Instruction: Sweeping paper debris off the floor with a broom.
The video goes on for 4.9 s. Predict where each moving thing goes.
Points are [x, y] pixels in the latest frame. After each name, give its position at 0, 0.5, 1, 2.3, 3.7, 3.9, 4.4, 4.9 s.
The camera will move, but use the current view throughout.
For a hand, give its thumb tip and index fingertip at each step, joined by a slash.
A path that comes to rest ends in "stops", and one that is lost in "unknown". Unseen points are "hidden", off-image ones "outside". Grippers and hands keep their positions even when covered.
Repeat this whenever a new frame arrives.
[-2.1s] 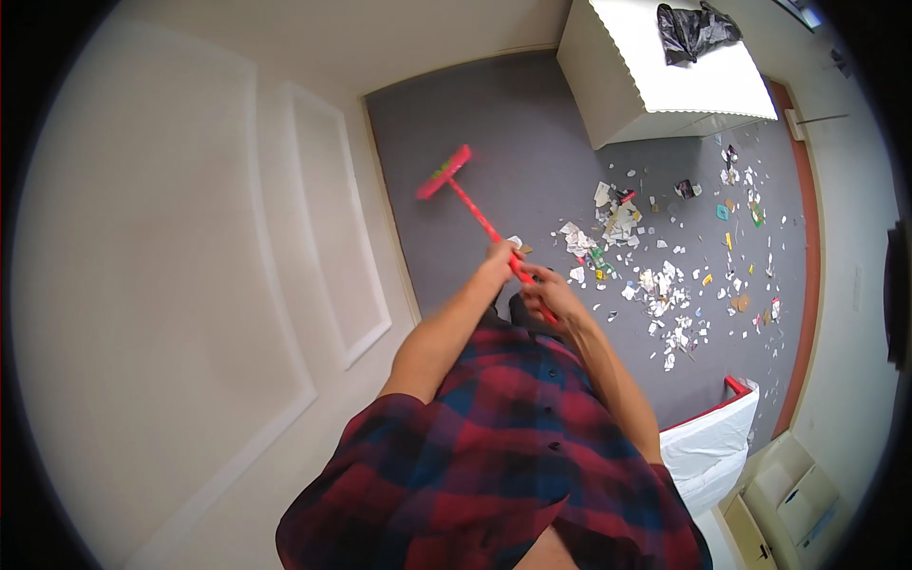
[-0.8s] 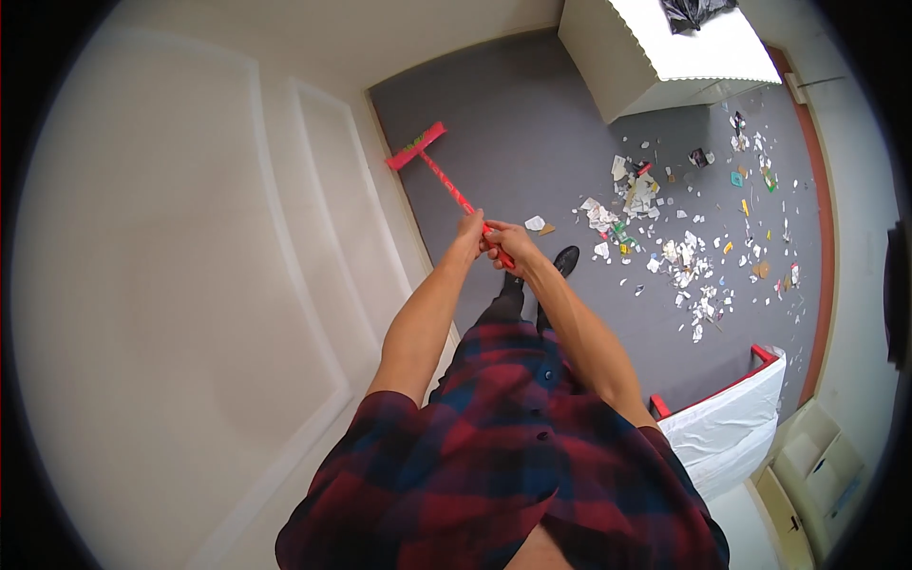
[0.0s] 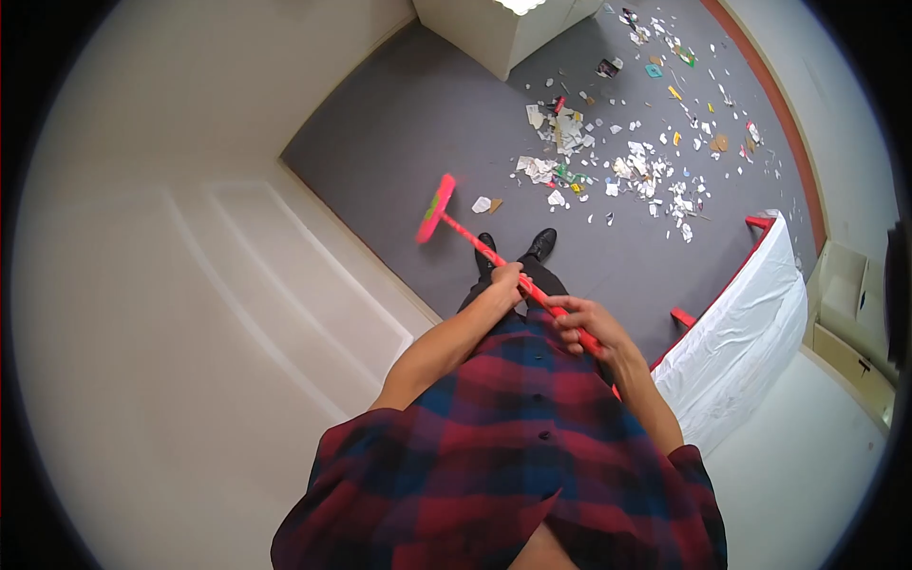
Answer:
red broom with pink head: [477, 244] [599, 222] [568, 224] [506, 241] [645, 173] [621, 168] [586, 156] [616, 108]
left hand: [521, 265]/[519, 268] [611, 252]/[607, 251] [586, 250]/[584, 249] [553, 240]/[553, 239] [659, 215]/[655, 213] [642, 212]/[638, 212] [611, 189]/[608, 189] [645, 163]/[642, 162]
right hand: [560, 323]/[547, 305] [632, 310]/[625, 291] [640, 303]/[630, 289] [583, 266]/[570, 257] [680, 251]/[674, 237] [672, 253]/[663, 236] [667, 207]/[652, 197] [693, 178]/[683, 166]

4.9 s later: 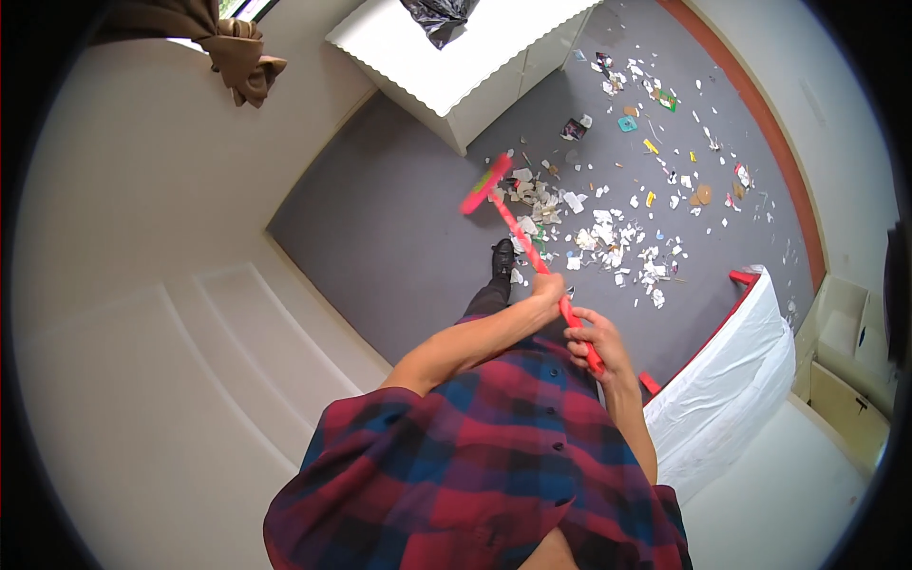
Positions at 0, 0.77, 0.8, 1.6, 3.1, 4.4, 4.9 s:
red broom with pink head: [520, 235] [638, 185] [644, 183] [652, 204] [680, 214] [622, 283] [677, 233]
left hand: [562, 281]/[559, 279] [651, 230]/[647, 227] [659, 230]/[654, 228] [675, 237]/[669, 237] [694, 239]/[690, 237] [652, 279]/[650, 278] [683, 240]/[681, 240]
right hand: [576, 331]/[575, 311] [650, 261]/[650, 244] [654, 265]/[655, 246] [697, 275]/[689, 260] [729, 280]/[725, 290] [711, 328]/[708, 334] [727, 284]/[726, 289]

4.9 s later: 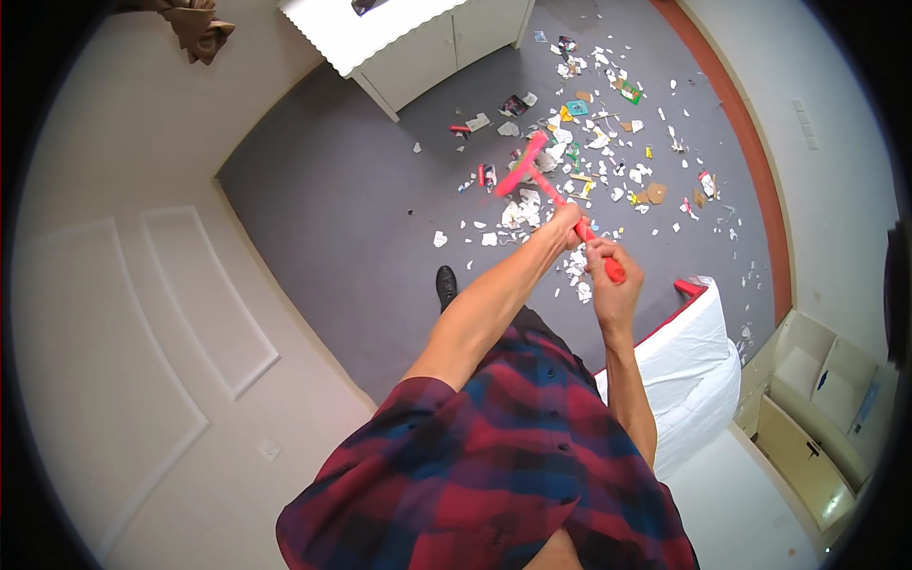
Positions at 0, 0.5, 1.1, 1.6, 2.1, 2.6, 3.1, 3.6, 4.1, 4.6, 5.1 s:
red broom with pink head: [553, 194] [582, 226] [593, 245] [655, 218] [529, 236] [639, 222] [574, 274] [529, 291] [557, 256] [451, 179] [337, 194]
left hand: [581, 213]/[578, 212] [622, 250]/[620, 250] [622, 260]/[618, 262] [674, 241]/[667, 243] [568, 234]/[568, 235] [643, 251]/[639, 251] [565, 336]/[556, 333] [401, 193]/[402, 191] [476, 200]/[474, 208] [491, 224]/[492, 225] [384, 214]/[382, 211]
right hand: [594, 251]/[593, 258] [679, 295]/[670, 297] [649, 296]/[646, 303] [682, 304]/[680, 309] [625, 254]/[617, 257] [660, 302]/[657, 300] [548, 399]/[546, 406] [471, 401]/[465, 409] [500, 384]/[499, 396] [511, 303]/[519, 302] [385, 229]/[389, 220]

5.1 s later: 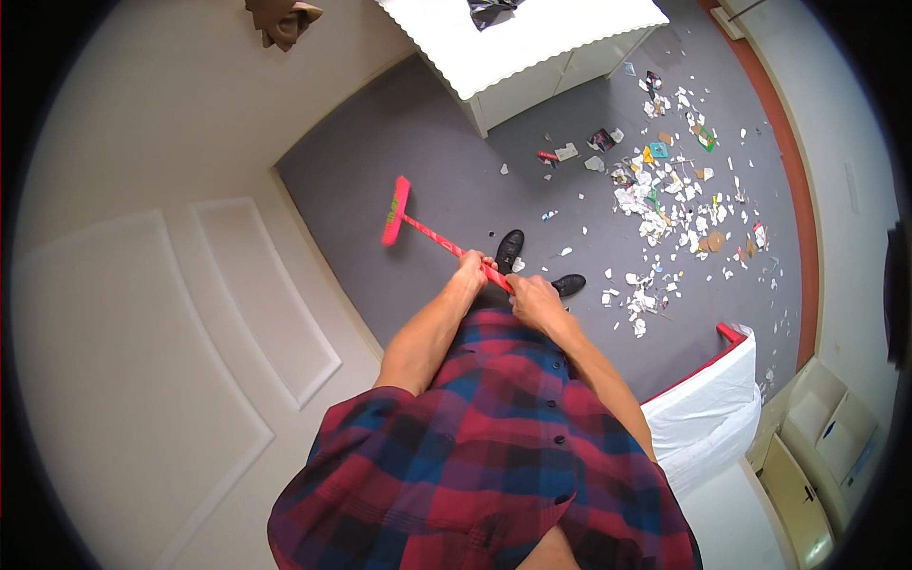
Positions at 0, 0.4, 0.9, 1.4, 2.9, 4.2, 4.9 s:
red broom with pink head: [442, 241] [589, 211] [456, 238] [553, 215] [533, 194] [674, 165] [609, 173]
left hand: [480, 256]/[480, 254] [614, 251]/[610, 248] [498, 253]/[501, 252] [589, 252]/[586, 251] [566, 220]/[568, 218] [679, 201]/[676, 199] [623, 198]/[618, 199]
right hand: [514, 298]/[516, 288] [594, 318]/[599, 305] [537, 298]/[533, 280] [586, 319]/[589, 304] [611, 260]/[608, 250] [728, 236]/[728, 232] [693, 228]/[689, 218]

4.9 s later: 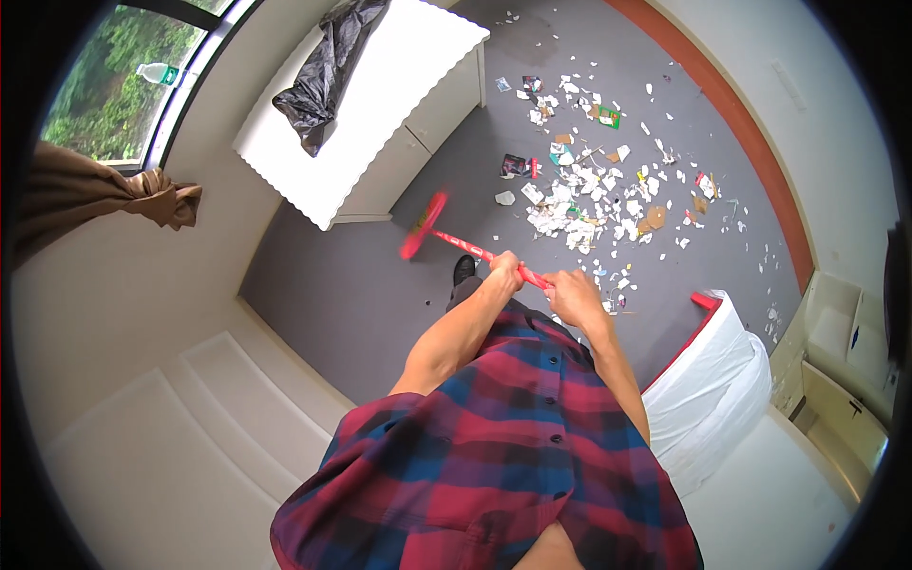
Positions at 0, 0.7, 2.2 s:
red broom with pink head: [472, 249] [534, 213] [525, 232]
left hand: [511, 255]/[510, 255] [569, 244]/[567, 241] unknown
right hand: [551, 290]/[548, 279] [596, 300]/[593, 285] [595, 306]/[598, 298]

